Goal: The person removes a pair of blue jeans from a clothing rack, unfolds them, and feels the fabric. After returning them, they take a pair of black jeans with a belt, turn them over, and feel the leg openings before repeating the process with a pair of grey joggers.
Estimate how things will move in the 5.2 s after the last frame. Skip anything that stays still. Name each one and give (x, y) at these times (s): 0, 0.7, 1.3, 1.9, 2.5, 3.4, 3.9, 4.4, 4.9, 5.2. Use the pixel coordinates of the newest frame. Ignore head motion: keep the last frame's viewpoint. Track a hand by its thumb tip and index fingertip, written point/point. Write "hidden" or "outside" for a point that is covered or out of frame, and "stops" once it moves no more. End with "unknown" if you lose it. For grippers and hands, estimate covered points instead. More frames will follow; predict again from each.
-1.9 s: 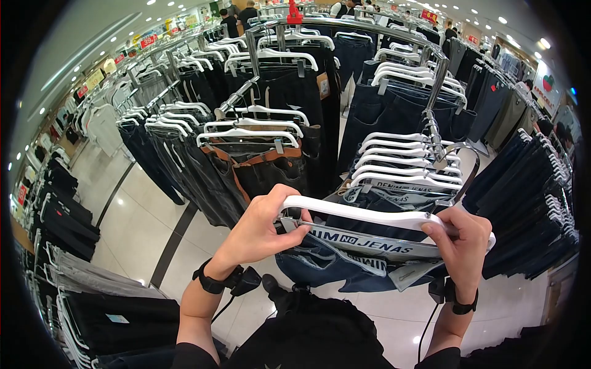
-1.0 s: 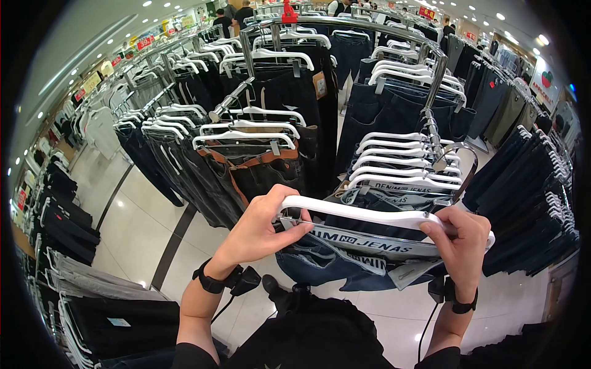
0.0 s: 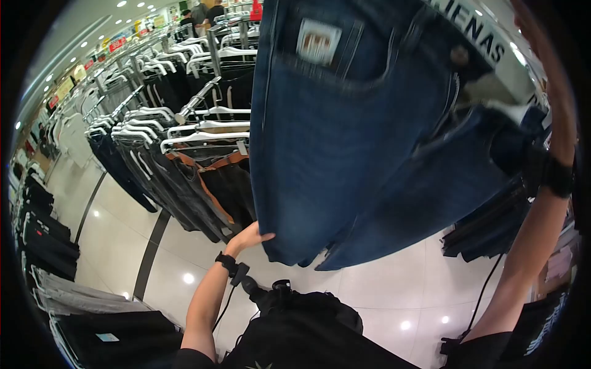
blue jeans on a white clip hanger: (397, 148) (437, 139) (384, 161) (356, 221) (364, 243) (359, 254) (342, 253) (288, 235) (218, 228) (203, 233)
left hand: (274, 238)/(275, 223) (230, 244)/(231, 249) (220, 214)/(231, 203) (234, 171)/(257, 177) (266, 239)/(270, 195) (271, 256)/(276, 223) (243, 241)/(242, 247) (182, 238)/(182, 234) (162, 255)/(161, 252) (155, 259)/(158, 258)

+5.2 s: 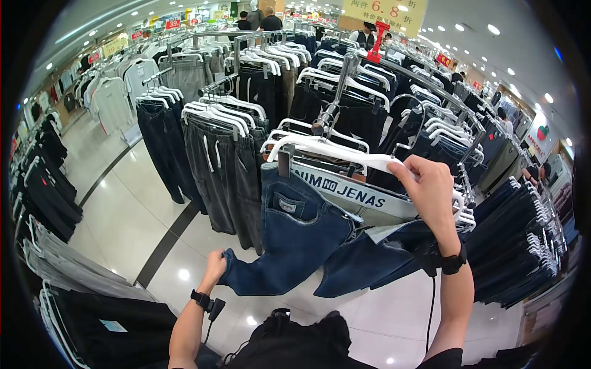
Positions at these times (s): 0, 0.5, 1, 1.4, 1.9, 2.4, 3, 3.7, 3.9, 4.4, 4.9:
blue jeans on a white clip hanger: (346, 240) (322, 242) (324, 240) (332, 244) (332, 245) (342, 246) (330, 257) (333, 220) (328, 202) (307, 165) (318, 158)
left hand: (224, 258)/(226, 257) (213, 267)/(216, 263) (220, 264)/(224, 261) (226, 257)/(228, 255) (228, 258)/(231, 256) (233, 261)/(231, 256) (302, 198)/(297, 183) (314, 108)/(301, 101) (320, 53)/(299, 41) outside outside
right hand: (389, 164)/(406, 176) (349, 166)/(370, 174) (349, 166)/(372, 172) (360, 171)/(383, 176) (365, 172)/(384, 178) (368, 174)/(386, 177) (333, 186)/(356, 186) (422, 243)/(443, 202) (363, 256)/(367, 235) (346, 290)/(348, 287) (351, 321)/(352, 324)

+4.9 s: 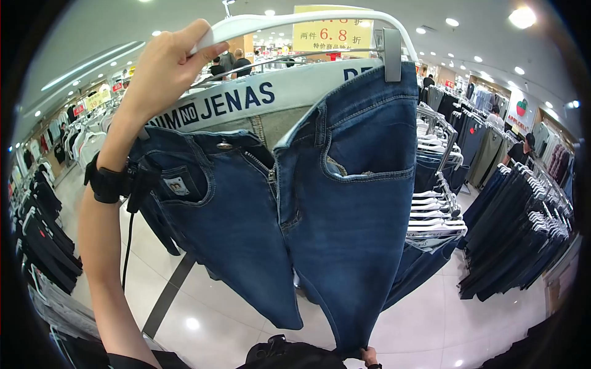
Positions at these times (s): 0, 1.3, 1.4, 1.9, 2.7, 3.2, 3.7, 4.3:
blue jeans on a white clip hanger: (284, 203) (280, 258) (279, 262) (282, 275) (286, 265) (288, 262) (289, 264) (288, 267)
left hand: (225, 44)/(199, 48) (249, 149)/(224, 147) (253, 156)/(227, 154) (261, 171)/(234, 169) (269, 172)/(246, 169) (272, 173)/(251, 169) (273, 178)/(253, 174) (273, 182)/(256, 178)
right hand: (358, 348)/(360, 351) (350, 297)/(343, 304) (354, 287)/(346, 300) (340, 290)/(332, 286) (335, 281)/(334, 280) (331, 279)/(331, 281) (341, 276)/(337, 279) (335, 279)/(334, 275)

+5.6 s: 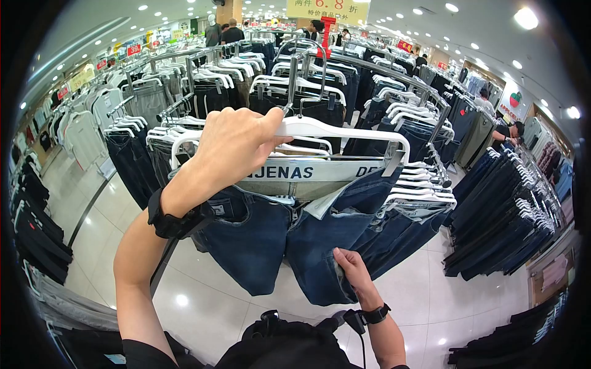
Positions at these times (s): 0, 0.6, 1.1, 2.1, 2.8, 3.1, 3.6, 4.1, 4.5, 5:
blue jeans on a white clip hanger: (290, 229) (289, 232) (295, 236) (290, 229) (293, 228) (291, 227) (293, 230) (291, 235) (292, 245) (288, 249)
left hand: (278, 136)/(261, 130) (277, 140)/(260, 133) (283, 143)/(267, 137) (276, 138)/(259, 133) (282, 137)/(264, 130) (281, 137)/(264, 131) (278, 137)/(260, 130) (282, 141)/(263, 134) (279, 147)/(261, 140) (280, 163)/(261, 155)
right hand: (334, 252)/(329, 261) (336, 253)/(328, 265) (329, 262)/(337, 273) (348, 245)/(337, 254) (335, 250)/(339, 262) (339, 248)/(339, 256) (335, 251)/(337, 257) (328, 257)/(328, 258) (307, 258)/(302, 252) (303, 243)/(308, 246)

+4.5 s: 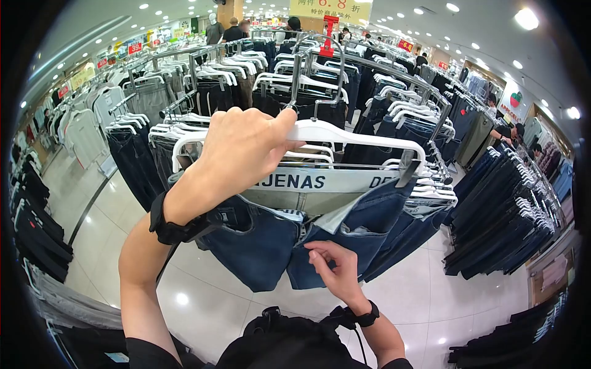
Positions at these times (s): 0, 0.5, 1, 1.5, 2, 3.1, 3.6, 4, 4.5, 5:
blue jeans on a white clip hanger: (300, 236) (295, 242) (290, 243) (292, 242) (302, 237) (323, 236) (322, 235) (320, 233) (316, 236) (314, 241)
left hand: (287, 140)/(270, 133) (289, 155)/(271, 146) (295, 165)/(275, 156) (299, 168)/(281, 158) (307, 168)/(293, 159) (329, 173)/(315, 166) (324, 175)/(315, 168) (320, 175)/(310, 168) (322, 178)/(310, 170) (322, 185)/(306, 178)
right hand: (313, 252)/(308, 246) (309, 237)/(313, 241) (303, 232)/(296, 237) (311, 220)/(305, 224) (318, 220)/(316, 217) (334, 224)/(330, 221) (331, 224)/(329, 220) (328, 222)/(326, 218) stops

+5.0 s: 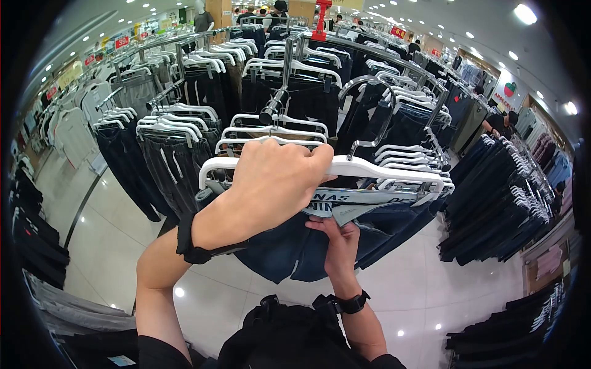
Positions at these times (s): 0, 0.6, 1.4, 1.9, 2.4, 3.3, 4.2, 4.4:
blue jeans on a white clip hanger: (312, 234) (313, 238) (321, 244) (326, 242) (333, 237) (320, 238) (306, 244) (306, 240)
left hand: (320, 174)/(302, 166) (318, 179)/(301, 174) (331, 191)/(319, 182) (334, 189)/(325, 182) (339, 187)/(332, 179) (319, 189)/(305, 185) (295, 219)/(295, 208) (272, 218)/(266, 207)
right hand: (324, 216)/(319, 210) (324, 219)/(321, 215) (335, 222)/(329, 223) (335, 225)/(336, 221) (340, 222)/(341, 216) (370, 258)/(368, 255) (350, 226)/(363, 223) (347, 226)/(360, 224)

